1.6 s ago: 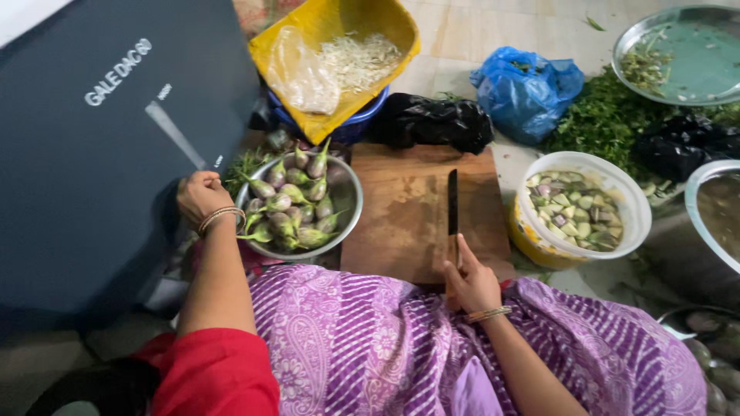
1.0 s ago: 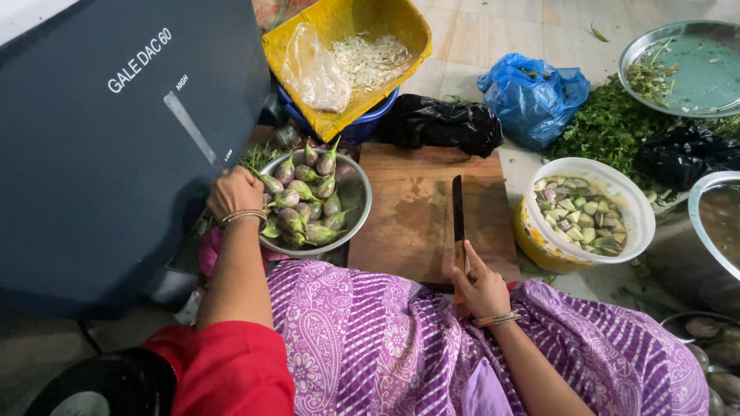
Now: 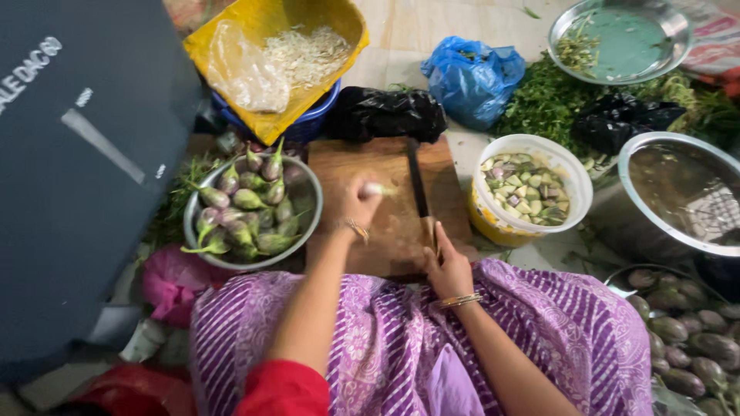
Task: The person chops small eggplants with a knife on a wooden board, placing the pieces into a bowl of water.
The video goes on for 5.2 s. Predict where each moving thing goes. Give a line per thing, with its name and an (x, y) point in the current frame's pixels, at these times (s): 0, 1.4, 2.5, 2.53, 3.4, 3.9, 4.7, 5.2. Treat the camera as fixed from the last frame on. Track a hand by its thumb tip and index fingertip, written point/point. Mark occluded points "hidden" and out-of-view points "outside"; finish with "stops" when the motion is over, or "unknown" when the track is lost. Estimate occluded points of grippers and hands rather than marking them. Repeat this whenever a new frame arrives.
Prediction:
knife with black blade and wooden handle: (422, 206) (394, 216) (400, 204) (400, 204) (401, 198) (397, 203) (387, 211) (385, 208)
small purple eggplant: (372, 188) (380, 209) (386, 207) (386, 207) (390, 208) (390, 205) (388, 199) (380, 199)
left hand: (379, 191)/(374, 171) (387, 213)/(377, 201) (390, 218)/(386, 193) (390, 217)/(386, 193) (392, 214)/(393, 199) (392, 213)/(389, 195) (387, 205)/(388, 191) (368, 202)/(366, 183)
right hand: (426, 250)/(439, 221) (401, 268)/(406, 230) (411, 259)/(416, 220) (411, 258)/(416, 220) (412, 247)/(414, 209) (413, 258)/(411, 221) (400, 264)/(400, 229) (398, 260)/(397, 224)

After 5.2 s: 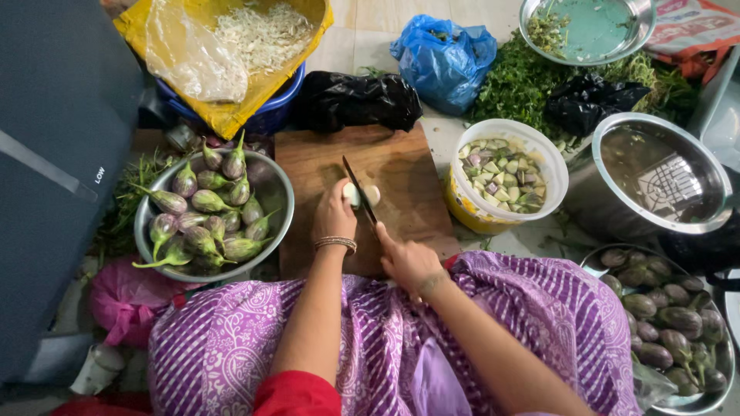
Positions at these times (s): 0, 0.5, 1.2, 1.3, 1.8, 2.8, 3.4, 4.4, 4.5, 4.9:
knife with black blade and wooden handle: (367, 206) (390, 199) (369, 206) (370, 206) (372, 205) (366, 216) (381, 209) (348, 201) (348, 203) (363, 224)
small purple eggplant: (361, 195) (359, 201) (358, 202) (359, 202) (361, 202) (362, 205) (354, 214) (352, 205) stops
left hand: (348, 199)/(344, 180) (361, 206)/(353, 184) (362, 213)/(350, 188) (363, 215)/(353, 188) (363, 218)/(354, 189) (358, 218)/(355, 188) (358, 218)/(343, 206) (347, 215)/(341, 206) (348, 215)/(340, 205) (344, 213)/(344, 201)
right hand: (383, 260)/(380, 222) (399, 253)/(406, 217) (388, 257)/(387, 221) (388, 257)/(388, 221) (389, 257)/(389, 220) (383, 276)/(379, 236) (395, 264)/(396, 225) (374, 252)/(364, 215) (372, 254)/(363, 217) (384, 283)/(380, 244)

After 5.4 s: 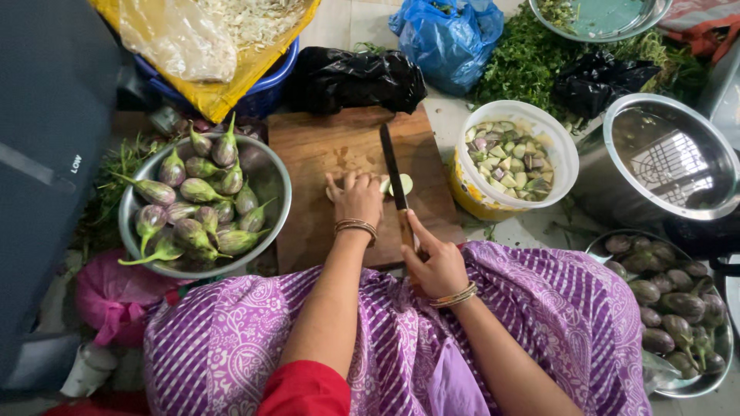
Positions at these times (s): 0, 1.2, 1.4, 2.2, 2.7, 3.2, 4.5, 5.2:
knife with black blade and wooden handle: (398, 191) (371, 174) (372, 183) (398, 188) (392, 191) (388, 193) (403, 175) (399, 186)
left hand: (381, 193)/(382, 178) (368, 197)/(369, 191) (363, 195)/(362, 170) (387, 204)/(383, 178) (381, 200)/(381, 181) (377, 194)/(371, 167) (384, 202)/(381, 173) (388, 199)/(382, 186)
right hand: (405, 249)/(412, 208) (384, 228)/(381, 193) (389, 240)/(387, 201) (403, 245)/(409, 205) (404, 250)/(404, 210) (405, 257)/(404, 218) (411, 243)/(419, 200) (408, 246)/(410, 208)

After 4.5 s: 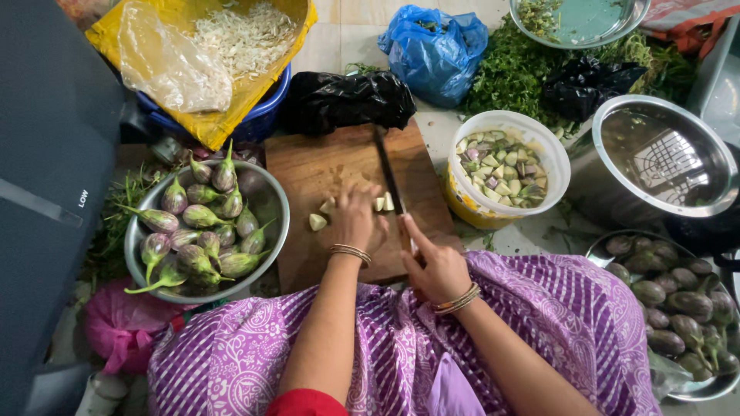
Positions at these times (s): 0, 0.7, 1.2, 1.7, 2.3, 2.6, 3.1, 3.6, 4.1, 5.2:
knife with black blade and wooden handle: (393, 191) (390, 201) (387, 198) (383, 196) (391, 214) (392, 218) (405, 217) (407, 217) (406, 219) (399, 226)
left hand: (376, 218)/(372, 189) (380, 215)/(374, 203) (384, 209)/(382, 208) (381, 210)/(380, 208) (382, 211)/(379, 199) (376, 209)/(376, 199) (356, 193)/(344, 186) (355, 210)/(350, 193) (383, 216)/(364, 198) (501, 120)/(474, 104)
right hand: (405, 257)/(410, 215) (403, 261)/(403, 223) (399, 256)/(396, 217) (397, 251)/(394, 213) (409, 272)/(407, 233) (411, 280)/(407, 241) (433, 240)/(417, 225) (438, 238)/(416, 224) (433, 238)/(414, 224) (415, 245)/(402, 230)

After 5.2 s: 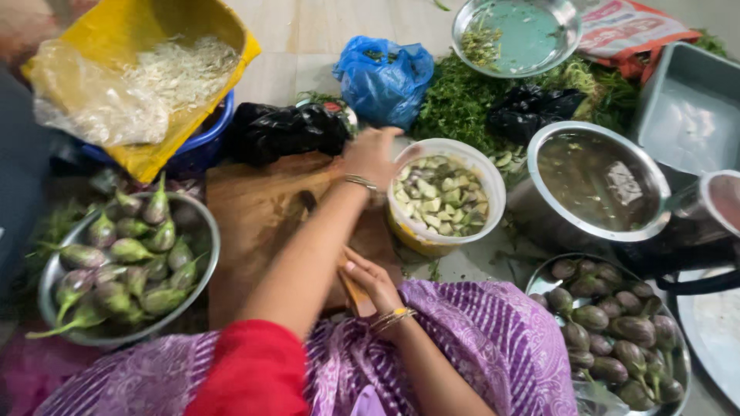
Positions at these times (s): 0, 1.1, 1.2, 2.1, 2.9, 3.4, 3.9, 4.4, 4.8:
knife with black blade and wooden handle: (336, 252) (335, 254) (342, 250) (347, 234) (348, 233) (313, 235) (303, 236) (302, 238) (294, 221)
small green-streaked eggplant: (129, 251) hidden hidden (304, 248) (306, 243) (290, 233) stops
left hand: (420, 147)/(399, 131) (156, 244)/(135, 227) (140, 228)/(131, 228) (312, 263)/(300, 233) (282, 242)/(276, 211) (294, 243)/(286, 220) (296, 235)/(287, 222) (295, 234)/(286, 220) (297, 239)/(289, 226)
right hand: (350, 271)/(341, 255) (350, 275)/(344, 254) (349, 274)/(347, 247) (347, 275)/(359, 243) (347, 275)/(362, 242) (334, 291)/(335, 250) (319, 289)/(318, 249) (319, 293)/(318, 249) (311, 272)/(308, 232)

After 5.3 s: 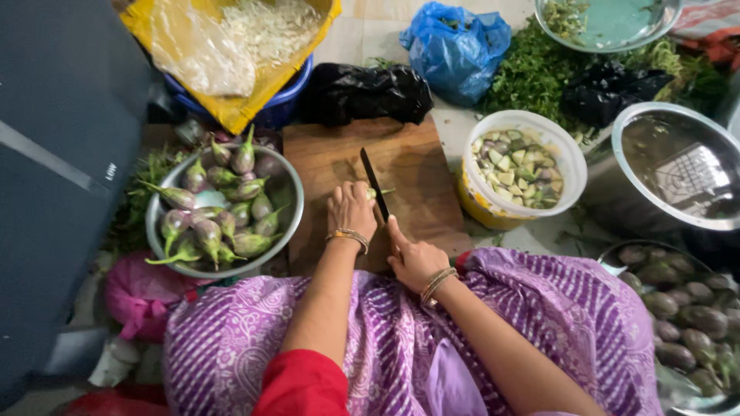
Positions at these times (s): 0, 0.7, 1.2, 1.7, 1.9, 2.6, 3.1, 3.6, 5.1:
knife with black blade and wooden handle: (380, 200) (441, 177) (401, 196) (390, 192) (388, 192) (387, 187) (389, 194) (385, 195) (375, 192)
left hand: (371, 201)/(363, 189) (370, 207)/(359, 180) (376, 208)/(372, 170) (380, 197)/(370, 179) (380, 197)/(371, 178) (373, 196)/(372, 180) (373, 197)/(371, 183) (376, 195)/(372, 178) (379, 192)/(365, 178)
right hand: (392, 261)/(394, 215) (436, 225)/(447, 188) (421, 248)/(426, 209) (414, 247)/(411, 210) (411, 250)/(407, 213) (411, 247)/(407, 208) (412, 252)/(408, 216) (406, 249)/(403, 212) (395, 251)/(391, 213)

